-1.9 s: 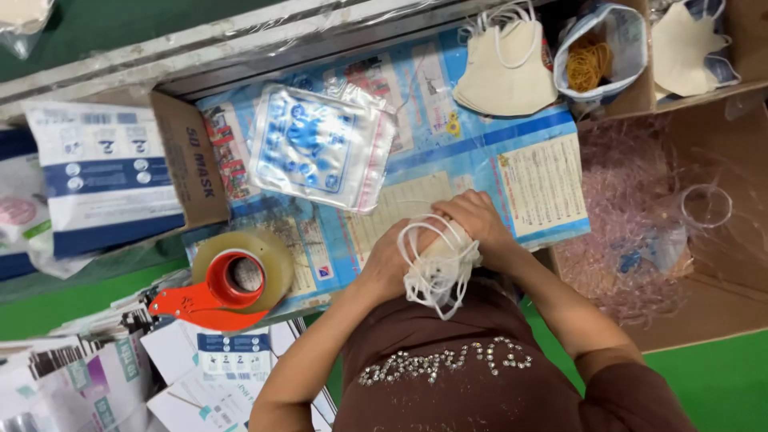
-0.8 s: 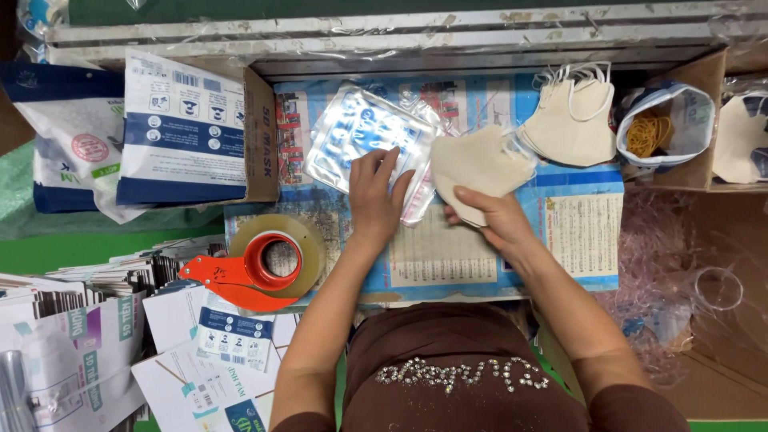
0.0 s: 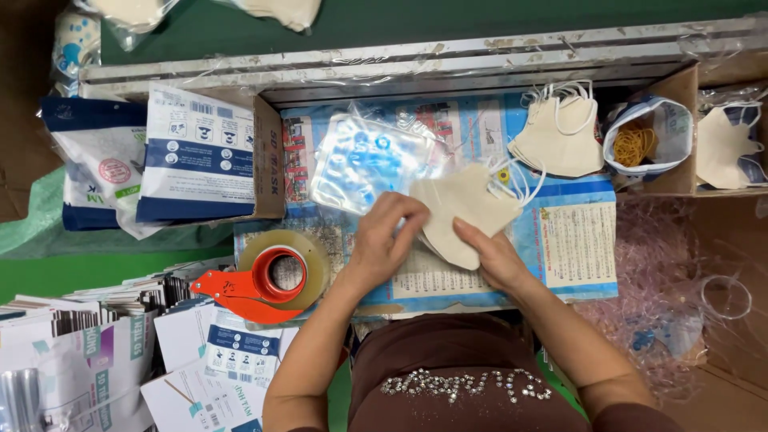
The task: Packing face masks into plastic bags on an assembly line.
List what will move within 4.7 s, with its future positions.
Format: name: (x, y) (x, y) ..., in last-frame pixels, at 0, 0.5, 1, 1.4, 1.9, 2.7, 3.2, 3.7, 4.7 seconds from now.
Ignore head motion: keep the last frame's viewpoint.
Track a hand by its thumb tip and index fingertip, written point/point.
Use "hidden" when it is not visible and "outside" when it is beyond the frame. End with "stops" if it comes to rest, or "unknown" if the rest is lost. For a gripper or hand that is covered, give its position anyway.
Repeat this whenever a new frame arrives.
stack of cream face masks: (466, 214) (482, 276) (474, 256) (486, 261) (484, 287) (483, 288) (491, 314) (485, 304) outside
clear plastic bag: (430, 218) (463, 271) (473, 253) (486, 249) (486, 278) (481, 275) (489, 310) (485, 301) outside
left hand: (415, 211)/(414, 206) (470, 278)/(468, 254) (472, 256)/(468, 233) (462, 248)/(442, 242) (476, 252)/(472, 194) (463, 250)/(472, 226) (446, 266)/(462, 254) (432, 292)/(431, 283) (481, 220)/(486, 210)
right hand: (459, 222)/(452, 201) (452, 282)/(443, 255) (496, 245)/(493, 230) (566, 215)/(564, 204) (484, 215)/(487, 192) (648, 267)/(655, 254) (520, 272)/(513, 262) (522, 286)/(526, 275) (500, 211)/(500, 200)

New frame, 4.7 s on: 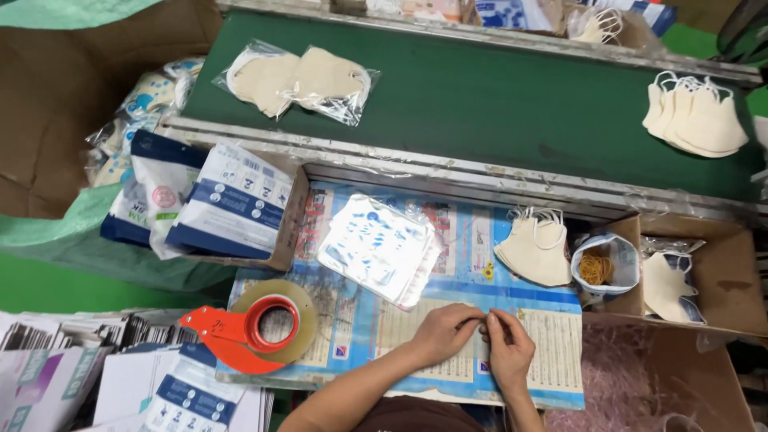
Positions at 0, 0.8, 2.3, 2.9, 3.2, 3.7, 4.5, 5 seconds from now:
stack of cream face masks: (696, 119) (696, 119) (476, 301) (473, 326) (487, 330) (491, 354) (461, 269) (491, 290)
clear plastic bag: (380, 248) (380, 248) (380, 248) (380, 248) (380, 248) (380, 248) (385, 249) (433, 296)
left hand: (477, 322)/(481, 314) (482, 322)/(486, 314) (458, 342)/(453, 285) (448, 362)/(451, 327) (453, 373)/(461, 340) (448, 383)/(472, 360) (398, 255)/(397, 252) (447, 313)/(443, 292)
right hand: (490, 319)/(490, 309) (501, 284)/(509, 270) (460, 342)/(476, 298) (462, 366)/(476, 321) (462, 350)/(472, 317) (456, 373)/(462, 327) (439, 301)/(436, 293) (458, 325)/(464, 302)

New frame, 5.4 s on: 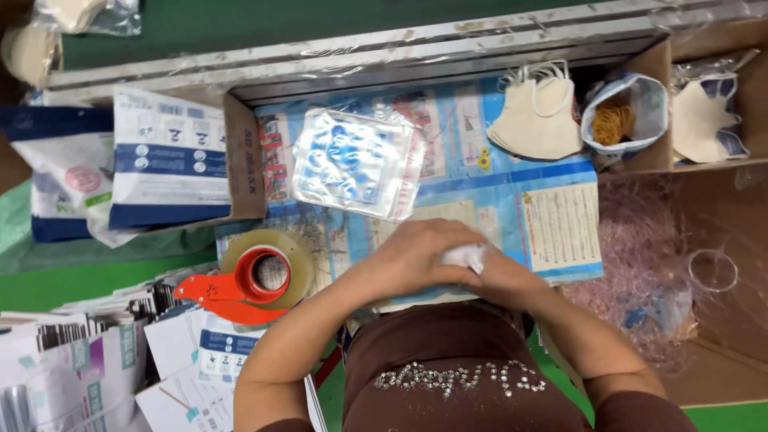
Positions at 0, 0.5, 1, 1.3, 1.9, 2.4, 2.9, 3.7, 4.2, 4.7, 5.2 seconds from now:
stack of cream face masks: (462, 260) (459, 258) (466, 259) (463, 247) (465, 289) (463, 293) (465, 277) (475, 316) (481, 260) outside outside
clear plastic bag: (446, 262) (460, 251) (467, 245) (467, 236) (464, 279) (463, 284) (463, 263) (476, 311) (481, 258) outside outside
left hand: (471, 276)/(479, 249) (462, 244)/(462, 209) (441, 241)/(438, 206) (442, 243)/(443, 211) (452, 246)/(453, 203) (450, 247)/(447, 201) (444, 237)/(455, 207) (419, 273)/(429, 281) (435, 252)/(442, 245) (358, 83)/(331, 47) (493, 210)/(498, 202)
right hand: (465, 264)/(450, 248) (473, 245)/(475, 231) (519, 222)/(509, 224) (568, 201)/(560, 205) (469, 221)/(470, 197) (458, 208)/(461, 197) (631, 273)/(626, 274) (523, 266)/(517, 269) (532, 210)/(536, 190) (501, 189)/(500, 181) (507, 190)/(508, 181)

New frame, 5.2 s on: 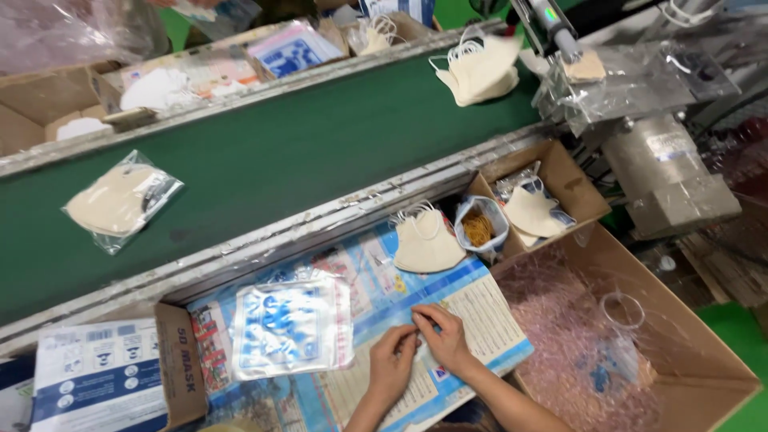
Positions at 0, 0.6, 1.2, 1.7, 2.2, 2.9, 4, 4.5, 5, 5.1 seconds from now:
stack of cream face masks: (480, 72) (480, 72) (480, 72) (372, 113) (370, 347) (381, 381) (405, 411) (366, 312) (349, 323) (348, 323)
clear plastic bag: (294, 326) (294, 326) (294, 326) (294, 326) (294, 326) (294, 326) (294, 326) (294, 326) (274, 345) (268, 343)
left hand: (413, 337)/(415, 328) (405, 339)/(406, 328) (420, 349)/(421, 341) (421, 348)/(421, 340) (373, 366)/(353, 329) (385, 415)/(380, 371) (400, 428)/(403, 393) (316, 349)/(304, 333) (304, 337)/(302, 337) (295, 340)/(292, 337)
right hand: (418, 316)/(416, 308) (416, 309)/(414, 299) (333, 188)/(332, 132) (396, 122)/(385, 105) (407, 373)/(394, 314) (402, 399)/(393, 355) (403, 402)/(389, 362) (364, 339)/(360, 334) (351, 348)/(348, 337) (351, 349)/(348, 337)

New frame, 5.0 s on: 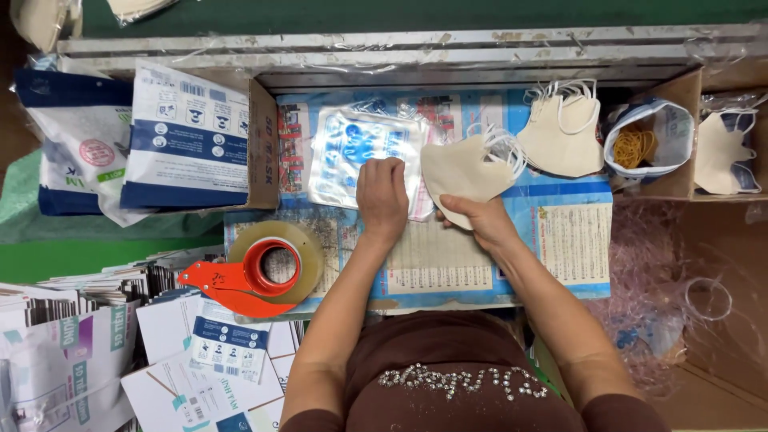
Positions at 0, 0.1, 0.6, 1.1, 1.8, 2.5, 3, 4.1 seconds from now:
stack of cream face masks: (468, 175) (467, 174) (481, 194) (494, 262) (478, 254) (462, 260) (467, 275) (493, 286)
clear plastic bag: (370, 161) (369, 158) (444, 201) (473, 264) (478, 252) (472, 243) (466, 267) (492, 275)
left hand: (401, 166)/(399, 165) (396, 166)/(395, 163) (446, 228)/(446, 220) (482, 280)/(474, 251) (481, 253)/(490, 226) (456, 229)/(453, 221) (470, 250)/(467, 199) (482, 243)/(501, 232)
right hand: (443, 198)/(442, 184) (444, 199)/(442, 185) (466, 213)/(460, 192) (458, 281)/(456, 255) (506, 247)/(505, 234) (488, 243)/(493, 223) (478, 221)/(482, 199) (570, 264)/(564, 242)

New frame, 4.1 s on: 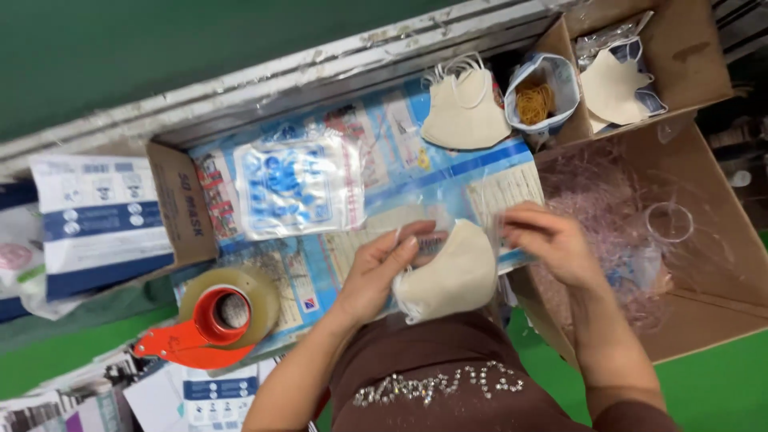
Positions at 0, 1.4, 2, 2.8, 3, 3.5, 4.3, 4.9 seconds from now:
stack of cream face masks: (450, 276) (208, 25) outside stops
clear plastic bag: (444, 266) (207, 32) outside stops
stack of cream face masks: hidden outside outside (410, 69) (436, 182) (596, 197) (429, 215) (430, 199)
left hand: (412, 240)/(433, 224) (218, 102)/(189, 83) (435, 218)/(438, 212) (371, 198)/(352, 147) (372, 237)/(371, 220) (315, 232)/(349, 230) (416, 260)/(413, 225) (345, 212)/(419, 230)
right hand: (513, 237)/(503, 218) (638, 223)/(641, 215) (381, 56)/outside (446, 139)/(432, 107) (410, 239)/(405, 188) (441, 302)/(425, 259) (422, 241)/(419, 216) (447, 251)/(438, 217)

